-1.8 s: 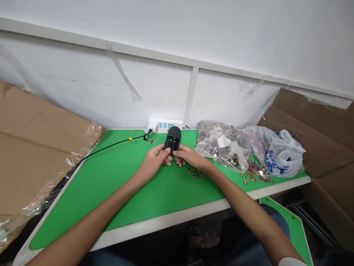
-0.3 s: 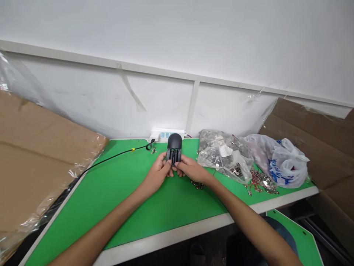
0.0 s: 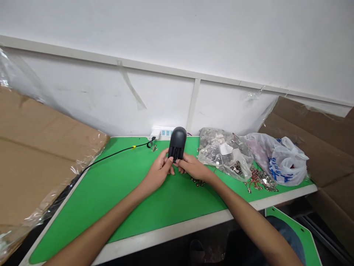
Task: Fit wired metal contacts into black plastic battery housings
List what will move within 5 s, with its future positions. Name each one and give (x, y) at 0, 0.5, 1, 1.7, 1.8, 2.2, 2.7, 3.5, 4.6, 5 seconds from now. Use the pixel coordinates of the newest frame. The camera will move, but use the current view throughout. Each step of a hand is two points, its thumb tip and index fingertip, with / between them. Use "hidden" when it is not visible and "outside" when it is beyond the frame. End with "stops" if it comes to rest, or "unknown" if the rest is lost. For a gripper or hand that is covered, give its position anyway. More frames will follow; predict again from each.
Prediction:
left hand: (176, 157)/(175, 150) (176, 158)/(175, 151) (176, 159)/(175, 157) (173, 165)/(176, 157) (173, 166)/(176, 157) (174, 164)/(174, 160) (175, 163)/(174, 162) (167, 156)/(161, 145) (179, 166)/(178, 162) (180, 166)/(177, 162)
right hand: (176, 161)/(175, 163) (176, 163)/(176, 165) (175, 167)/(176, 168) (177, 163)/(177, 165) (177, 163)/(177, 164) (175, 166)/(178, 167) (175, 170)/(174, 162) (181, 152)/(180, 162) stops

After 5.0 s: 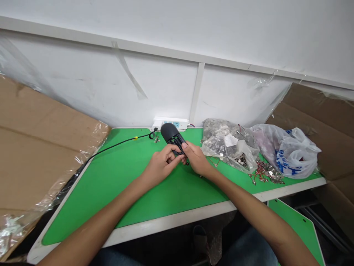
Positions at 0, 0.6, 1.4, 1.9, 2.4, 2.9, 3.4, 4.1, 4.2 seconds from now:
black plastic battery housing: (173, 138) (174, 138) (175, 139) (176, 140) (172, 147) (172, 146) (174, 148) stops
left hand: (182, 157)/(179, 153) (184, 157)/(179, 154) (182, 155)/(178, 146) (177, 157)/(175, 141) (167, 152)/(169, 138) (165, 151)/(168, 139) (167, 153)/(171, 141) (172, 156)/(174, 144) (172, 156)/(173, 144)
right hand: (183, 145)/(180, 153) (182, 145)/(181, 153) (183, 142)/(181, 152) (181, 143)/(181, 152) (176, 147)/(178, 159) (180, 142)/(177, 159) (181, 153)/(179, 139) (181, 153)/(176, 143) (181, 154)/(176, 143)

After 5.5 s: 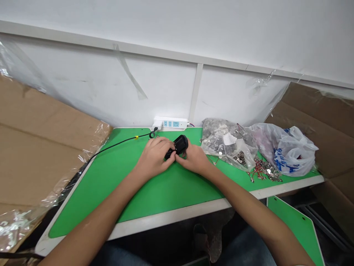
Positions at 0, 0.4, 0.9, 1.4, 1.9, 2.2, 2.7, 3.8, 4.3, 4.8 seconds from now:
black plastic battery housing: (178, 146) (177, 146) (178, 145) (177, 145) (176, 145) (176, 145) (178, 143) (177, 154) stops
right hand: (175, 155)/(180, 144) (175, 154)/(181, 146) (176, 154)/(180, 145) (175, 154)/(180, 145) (174, 153)/(178, 146) (174, 153)/(178, 146) (177, 151)/(180, 146) (185, 153)/(175, 145) stops

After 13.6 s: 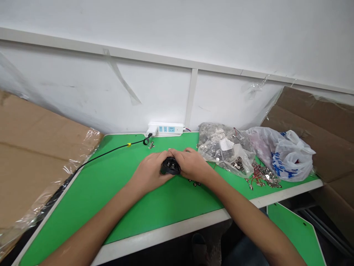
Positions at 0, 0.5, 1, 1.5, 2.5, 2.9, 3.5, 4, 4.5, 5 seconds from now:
black plastic battery housing: (170, 166) (170, 164) (170, 164) (170, 166) (165, 178) (176, 164) (181, 153) (173, 147) (165, 144) (166, 145)
left hand: (172, 170)/(173, 160) (171, 169)/(175, 160) (171, 169)/(175, 160) (171, 169)/(175, 159) (168, 169)/(176, 160) (170, 168)/(177, 151) (172, 155)/(177, 172) (171, 153)/(172, 158) (171, 152)/(169, 155) (171, 152)/(169, 156)
right hand: (177, 164)/(170, 152) (176, 164)/(170, 151) (176, 164)/(170, 151) (176, 162)/(170, 151) (175, 159)/(168, 151) (183, 153)/(176, 144) (190, 148)/(185, 141) (184, 151)/(185, 139) (182, 167)/(183, 162) (184, 166)/(182, 167)

